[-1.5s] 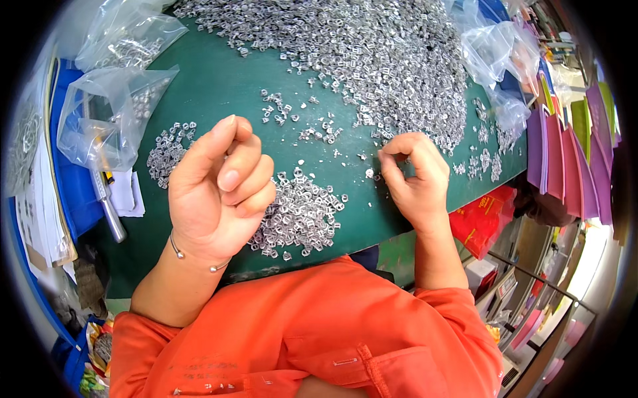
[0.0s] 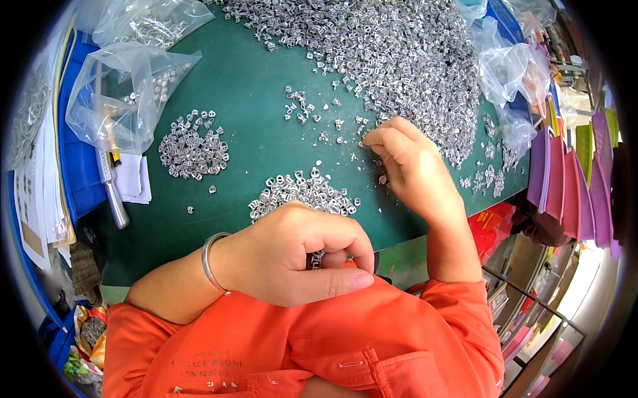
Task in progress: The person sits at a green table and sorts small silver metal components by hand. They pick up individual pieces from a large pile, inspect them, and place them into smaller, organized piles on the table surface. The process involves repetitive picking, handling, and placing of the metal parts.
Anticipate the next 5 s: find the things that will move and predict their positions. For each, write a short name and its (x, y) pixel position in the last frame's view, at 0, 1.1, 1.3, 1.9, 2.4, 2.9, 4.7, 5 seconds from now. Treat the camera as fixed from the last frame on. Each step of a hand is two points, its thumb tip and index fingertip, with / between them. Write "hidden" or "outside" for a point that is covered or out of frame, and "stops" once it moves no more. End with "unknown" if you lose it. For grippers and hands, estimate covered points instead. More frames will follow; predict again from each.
handful of small silver metal parts: (317, 260) (323, 262) (312, 243) (312, 234) (312, 226) (338, 243) (314, 251) (308, 233)
left hand: (357, 284)/(360, 274) (360, 284)/(362, 276) (353, 265)/(358, 259) (320, 200)/(321, 208) (360, 237)/(362, 234) (379, 263)/(374, 261) (349, 274)/(354, 267) (340, 247)/(342, 242)
right hand: (382, 148)/(373, 141) (373, 112)/(352, 98) (466, 127)/(466, 124) (481, 185)/(483, 178) (409, 121)/(407, 115) (307, 90)/(305, 84) (425, 158)/(428, 152) (482, 181)/(484, 178)

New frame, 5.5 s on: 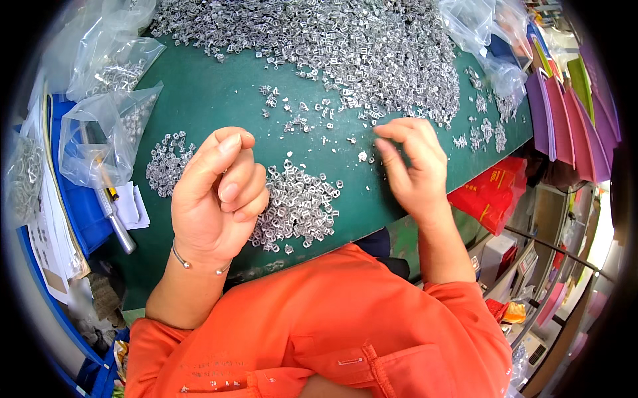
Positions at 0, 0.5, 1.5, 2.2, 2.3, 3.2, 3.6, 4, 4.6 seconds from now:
handful of small silver metal parts: (243, 195) (214, 167) (218, 139) hidden hidden hidden hidden hidden hidden
left hand: (223, 138)/(247, 133) (206, 132)/(230, 123) (179, 124)/(219, 102) (203, 142)/(218, 87) (231, 155)/(226, 95) (205, 139)/(210, 116) (197, 134)/(208, 111) (224, 139)/(238, 117) (290, 172)/(288, 154)
right hand: (380, 143)/(381, 132) (357, 138)/(355, 131) (318, 110)/(305, 98) (267, 104)/(219, 105) (252, 116)/(210, 115) unknown

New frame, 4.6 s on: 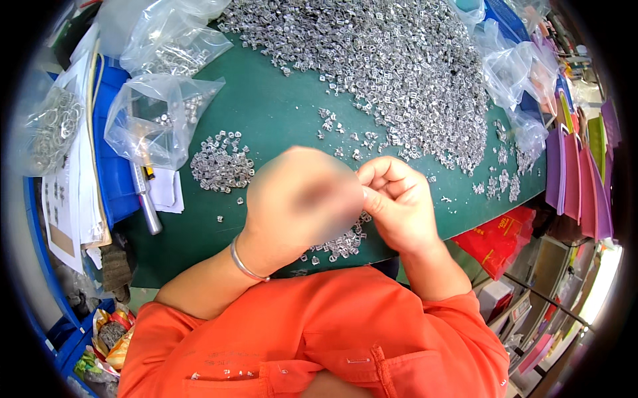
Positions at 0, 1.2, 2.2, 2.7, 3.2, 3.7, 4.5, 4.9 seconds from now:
small silver metal part: hidden hidden hidden hidden hidden (300, 134) (294, 154) (288, 148)
left hand: (335, 192)/(338, 176) (318, 166)/(320, 163) (303, 133)/(304, 126) (324, 135)/(329, 135) (317, 148)/(320, 138) (289, 129)/(297, 124) (278, 145)/(290, 144) (272, 149)/(285, 141)
right hand: (358, 189)/(355, 182) (371, 153)/(367, 141) (342, 130)/(341, 122) (359, 140)/(348, 134) (363, 145)/(357, 138) (332, 177)/(327, 171) (335, 166)/(329, 167) (329, 179)/(323, 180)

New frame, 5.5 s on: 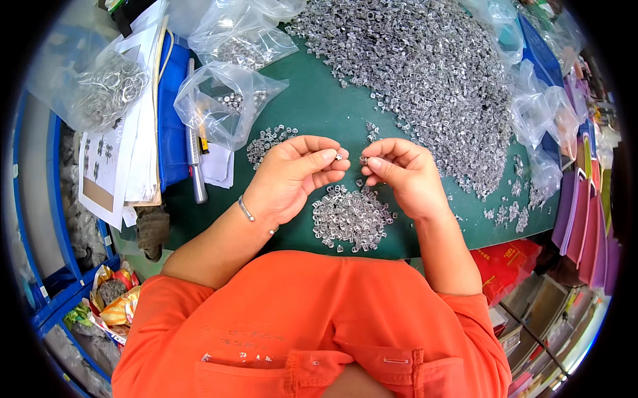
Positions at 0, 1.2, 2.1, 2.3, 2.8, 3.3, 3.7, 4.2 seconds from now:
handful of small silver metal parts: hidden (325, 156) (336, 168) (338, 170) (361, 172) (343, 172) (340, 169) (337, 165)
left hand: (327, 151)/(335, 146) (320, 156)/(338, 146) (341, 164)/(357, 150) (333, 169)/(354, 145) (326, 125)/(379, 132) (324, 121)/(381, 131) (326, 123)/(383, 135) (334, 146)/(357, 136)
right hand: (370, 159)/(364, 154) (441, 158)/(433, 143) (389, 160)/(385, 155) (388, 154)/(386, 153) (377, 173)/(374, 163) (368, 172)/(369, 162) (350, 184)/(345, 170) (420, 159)/(419, 150)

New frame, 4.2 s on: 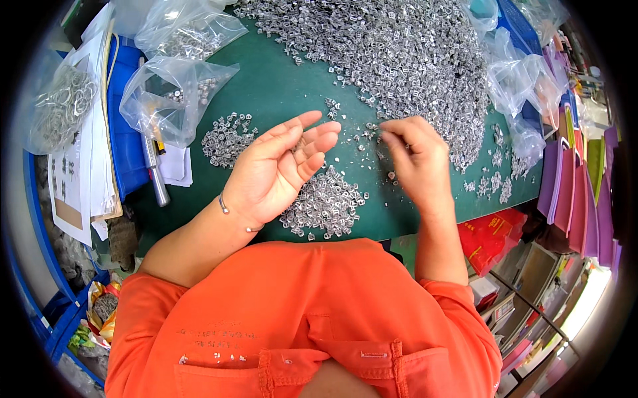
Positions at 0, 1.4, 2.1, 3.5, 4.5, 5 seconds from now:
handful of small silver metal parts: (297, 148) (325, 165) (336, 177) hidden (307, 144) (287, 148)
left hand: (291, 128)/(317, 115) (330, 147)/(353, 145) (334, 159)/(353, 158) (307, 144)/(325, 140) (300, 130)/(319, 123) (284, 135)/(298, 124)
right hand: (389, 133)/(387, 124) (374, 149)/(365, 150) (374, 164)/(374, 158) (347, 117)/(342, 111) (328, 128)/(319, 122) (338, 86)/(325, 75)

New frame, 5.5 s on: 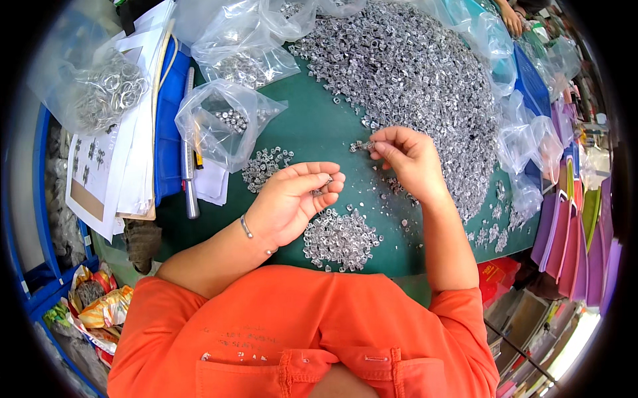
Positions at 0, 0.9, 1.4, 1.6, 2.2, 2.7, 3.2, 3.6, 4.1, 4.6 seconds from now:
handful of small silver metal parts: (321, 188) (309, 179) (311, 183) (315, 184) (337, 202) (325, 197) (329, 194) (329, 191) stops
left hand: (322, 176)/(335, 168) (312, 157)/(327, 153) (316, 163)/(330, 160) (319, 163)/(333, 161) (338, 183)/(357, 185) (327, 181)/(344, 179) (325, 176)/(346, 178) (324, 174)/(345, 176) stops
right hand: (375, 146)/(371, 141) (394, 152)/(392, 145) (388, 154)/(383, 147) (372, 163)/(360, 154) (380, 175)/(373, 175) (386, 160)/(381, 156) (367, 177)/(366, 172) (369, 108)/(367, 103) (371, 132)/(368, 127) (380, 144)/(378, 138)

